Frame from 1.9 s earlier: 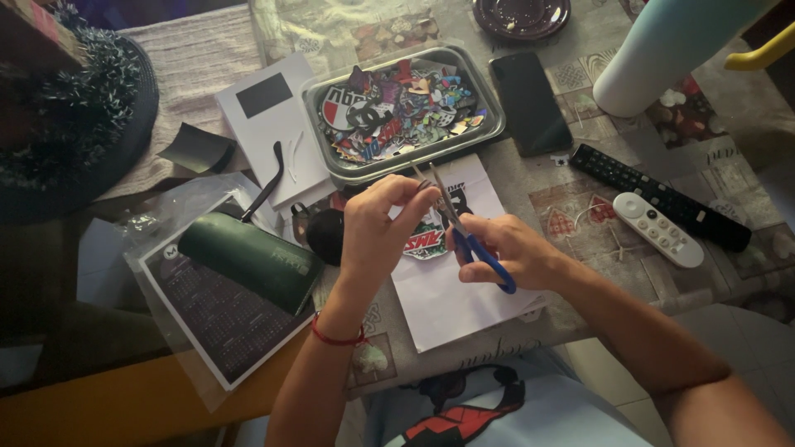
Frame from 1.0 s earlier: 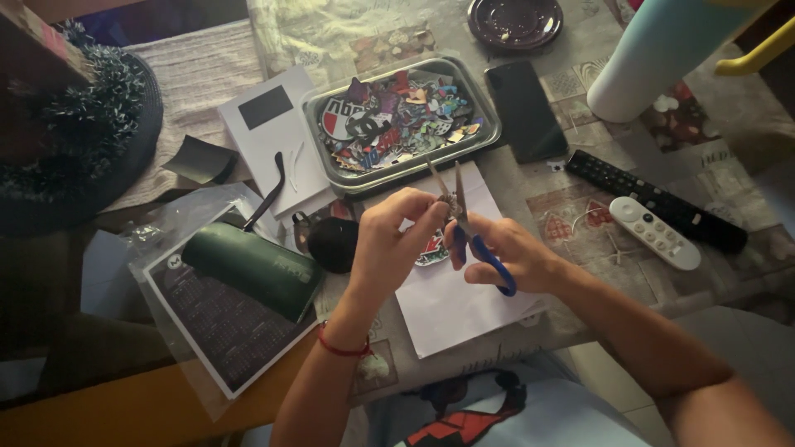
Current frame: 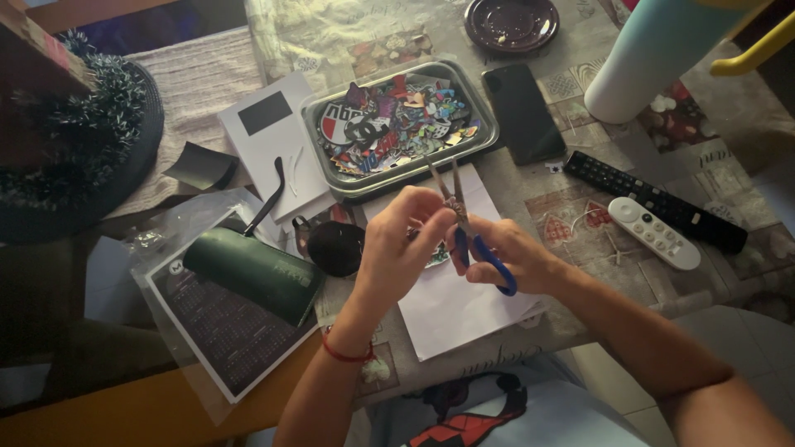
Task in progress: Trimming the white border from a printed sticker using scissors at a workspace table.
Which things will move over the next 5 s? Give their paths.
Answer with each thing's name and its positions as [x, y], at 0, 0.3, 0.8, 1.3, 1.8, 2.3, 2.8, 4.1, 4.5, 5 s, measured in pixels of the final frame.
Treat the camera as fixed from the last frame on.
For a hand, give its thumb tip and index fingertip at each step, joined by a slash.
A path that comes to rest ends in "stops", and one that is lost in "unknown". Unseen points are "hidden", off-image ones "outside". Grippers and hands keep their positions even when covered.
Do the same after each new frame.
blue-handled scissors: [462, 225] [462, 226] [461, 227] [462, 228] [460, 229] [455, 235] [457, 229] [510, 199] [454, 231] [450, 235]
small black-and-white striped sticker: [452, 207] [452, 208] [452, 210] [446, 211] [442, 212] [430, 216] [438, 211] [471, 214] [425, 195] [428, 195]
left hand: [456, 216]/[448, 207] [454, 213]/[449, 206] [452, 216]/[450, 209] [440, 213]/[439, 207] [434, 210]/[434, 206] [427, 215]/[426, 211] [431, 209]/[430, 204] [463, 226]/[464, 216] [416, 201]/[417, 197] [421, 206]/[419, 204]
right hand: [458, 277]/[447, 248] [458, 279]/[448, 251] [456, 280]/[453, 255] [455, 280]/[458, 255] [453, 281]/[458, 257] [453, 287]/[464, 264] [451, 273]/[459, 257] [469, 227]/[480, 201] [444, 279]/[453, 258] [442, 281]/[450, 261]

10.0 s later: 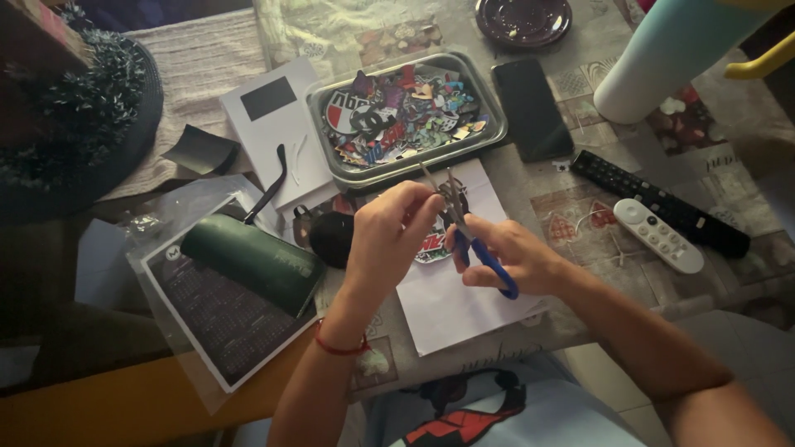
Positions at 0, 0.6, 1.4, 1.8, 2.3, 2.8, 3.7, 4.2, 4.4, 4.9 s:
blue-handled scissors: [462, 227] [462, 227] [461, 224] [465, 224] [498, 215] [506, 222] [464, 229] stops
left hand: [438, 201]/[437, 204] [443, 202]/[439, 201] [442, 203]/[439, 199] [450, 211]/[449, 208] [449, 204]/[446, 202] [444, 205]/[443, 209] [446, 212]/[448, 216] stops
right hand: [455, 277]/[452, 249] [453, 276]/[452, 249] [451, 272]/[459, 251] [453, 274]/[460, 253] [468, 251]/[466, 215] [470, 252]/[473, 215] [457, 281]/[455, 254] [459, 281]/[447, 249] [459, 282]/[451, 254] [459, 282]/[452, 257]

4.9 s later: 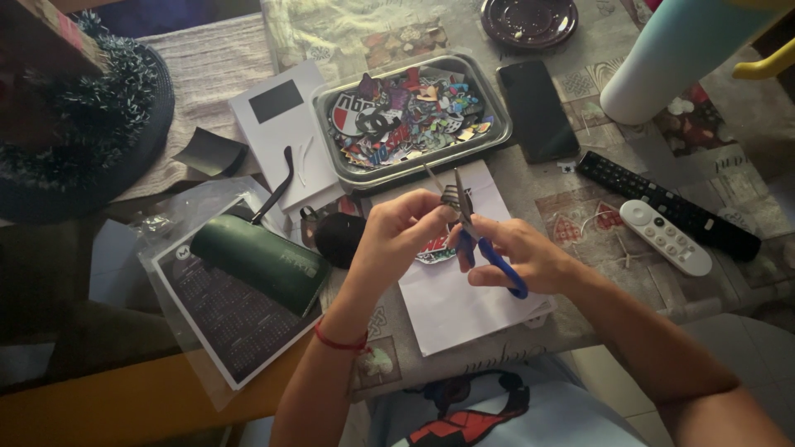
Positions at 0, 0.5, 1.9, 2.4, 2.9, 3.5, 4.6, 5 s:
blue-handled scissors: [468, 226] [470, 226] [497, 211] [533, 194] [535, 194] [536, 192] [464, 232] [461, 235]
small black-and-white striped sticker: [451, 196] [454, 198] [458, 202] [473, 217] [476, 217] [476, 216] [436, 195] [436, 198]
left hand: [450, 213]/[455, 216] [456, 216]/[458, 218] [456, 217]/[455, 218] [469, 231]/[474, 231] [474, 234]/[478, 233] [475, 232]/[477, 232] [429, 214]/[434, 214] [430, 215]/[435, 216]
right hand: [462, 278]/[456, 253] [459, 275]/[455, 244] [465, 246]/[470, 212] [482, 229]/[493, 204] [486, 228]/[496, 205] [485, 225]/[494, 202] [457, 280]/[459, 252] [456, 287]/[461, 262]

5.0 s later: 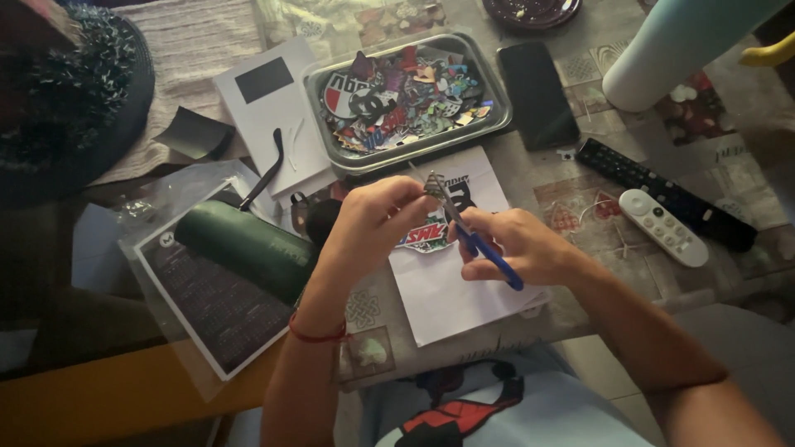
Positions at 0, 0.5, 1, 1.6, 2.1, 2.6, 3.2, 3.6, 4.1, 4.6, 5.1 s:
small black-and-white striped sticker: [435, 185] [436, 186] [435, 186] [441, 183] [442, 186] [444, 188] [445, 186] [445, 184] [447, 184] stops

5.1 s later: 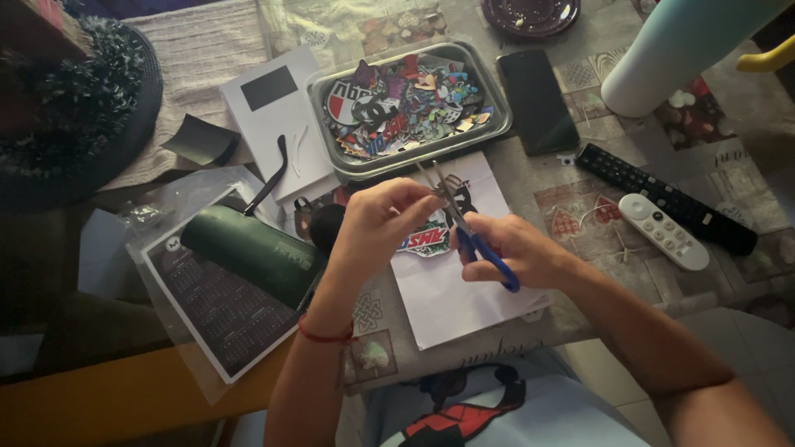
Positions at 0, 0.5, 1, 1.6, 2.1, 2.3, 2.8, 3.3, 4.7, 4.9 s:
left hand: [438, 200]/[439, 200] [438, 202]/[439, 202] [441, 202]/[439, 202] [439, 201]/[439, 204] [436, 201]/[439, 205] [440, 204]/[443, 203] [444, 205]/[444, 204] [441, 201]/[436, 200] [453, 209]/[450, 207] [452, 210]/[451, 208]
right hand: [453, 274]/[459, 252] [453, 276]/[455, 249] [455, 276]/[456, 248] [455, 273]/[460, 251] [455, 273]/[463, 252] [456, 270]/[459, 250] [457, 273]/[455, 250] [457, 275]/[461, 254] [466, 274]/[441, 228] [466, 274]/[441, 233]

